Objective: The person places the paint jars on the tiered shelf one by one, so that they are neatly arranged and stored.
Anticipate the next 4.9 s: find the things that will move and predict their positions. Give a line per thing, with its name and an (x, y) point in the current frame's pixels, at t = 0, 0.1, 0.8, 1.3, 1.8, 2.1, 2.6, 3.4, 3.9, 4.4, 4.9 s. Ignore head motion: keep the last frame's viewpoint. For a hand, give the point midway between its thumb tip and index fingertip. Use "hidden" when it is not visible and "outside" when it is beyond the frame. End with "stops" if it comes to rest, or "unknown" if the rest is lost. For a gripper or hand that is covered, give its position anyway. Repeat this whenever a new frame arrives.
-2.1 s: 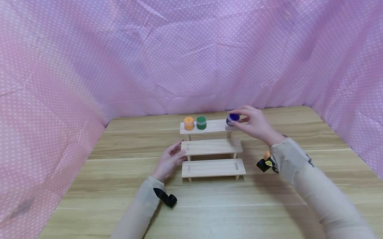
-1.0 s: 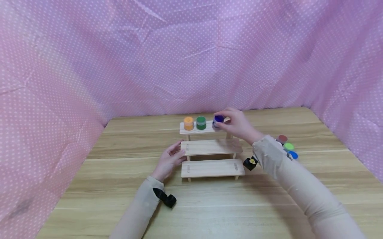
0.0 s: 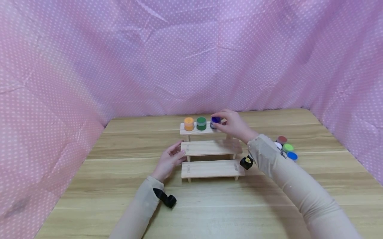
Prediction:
right hand: (211, 121) (211, 122) (210, 121) (209, 120) (221, 121) (227, 126) (244, 132) (282, 138) (294, 143) (298, 151) (296, 156)

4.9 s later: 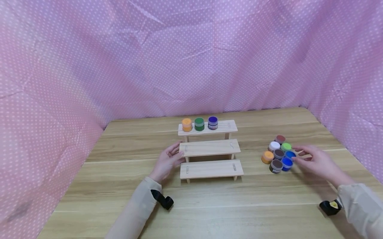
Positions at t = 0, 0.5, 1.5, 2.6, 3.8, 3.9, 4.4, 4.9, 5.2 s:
light blue paint jar: (290, 156) (289, 155) (289, 155) (298, 161) (304, 156) (304, 155) (300, 147) (290, 145) (283, 143)
right hand: (294, 155) (291, 156) (288, 155) (297, 162) (303, 155) (303, 154) (300, 146) (289, 144) (280, 143)

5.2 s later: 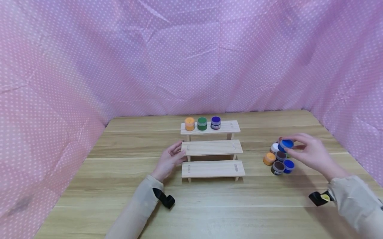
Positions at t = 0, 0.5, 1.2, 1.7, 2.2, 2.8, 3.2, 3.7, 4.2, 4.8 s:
light blue paint jar: (286, 146) (274, 141) (255, 130) (243, 125) (235, 123) (230, 123) stops
right hand: (284, 146) (272, 140) (253, 130) (241, 124) (233, 121) (228, 122) (227, 122) (227, 122) (228, 121) (238, 124)

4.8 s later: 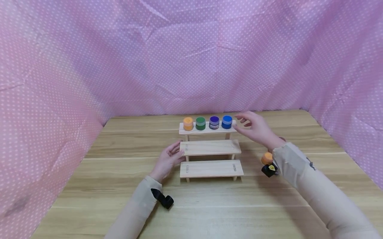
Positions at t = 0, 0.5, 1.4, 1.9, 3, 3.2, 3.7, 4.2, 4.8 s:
right hand: (234, 122) (243, 125) (272, 140) (282, 152) (288, 163) (287, 165) stops

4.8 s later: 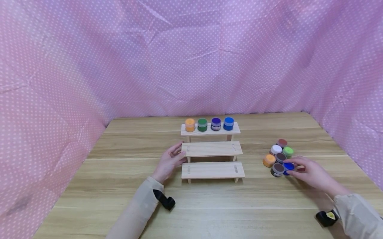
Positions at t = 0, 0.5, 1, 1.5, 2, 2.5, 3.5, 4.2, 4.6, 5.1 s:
royal blue paint jar: (288, 168) (289, 168) (291, 168) (296, 161) (295, 157) (285, 154) (264, 148) (243, 147) (231, 145) (221, 145)
right hand: (287, 169) (288, 169) (292, 168) (297, 162) (296, 158) (285, 154) (263, 149) (241, 147) (229, 146) (218, 145)

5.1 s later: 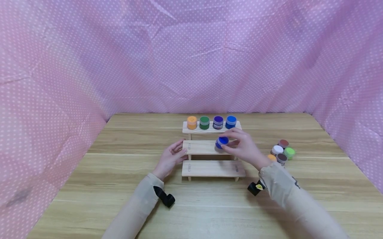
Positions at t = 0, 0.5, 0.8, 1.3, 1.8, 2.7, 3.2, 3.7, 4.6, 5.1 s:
royal blue paint jar: (222, 143) (211, 144) (203, 144) (196, 144) (193, 145) stops
right hand: (219, 143) (207, 144) (199, 144) (191, 144) (188, 146) (187, 145) (191, 143) (197, 144) (217, 150) (234, 157)

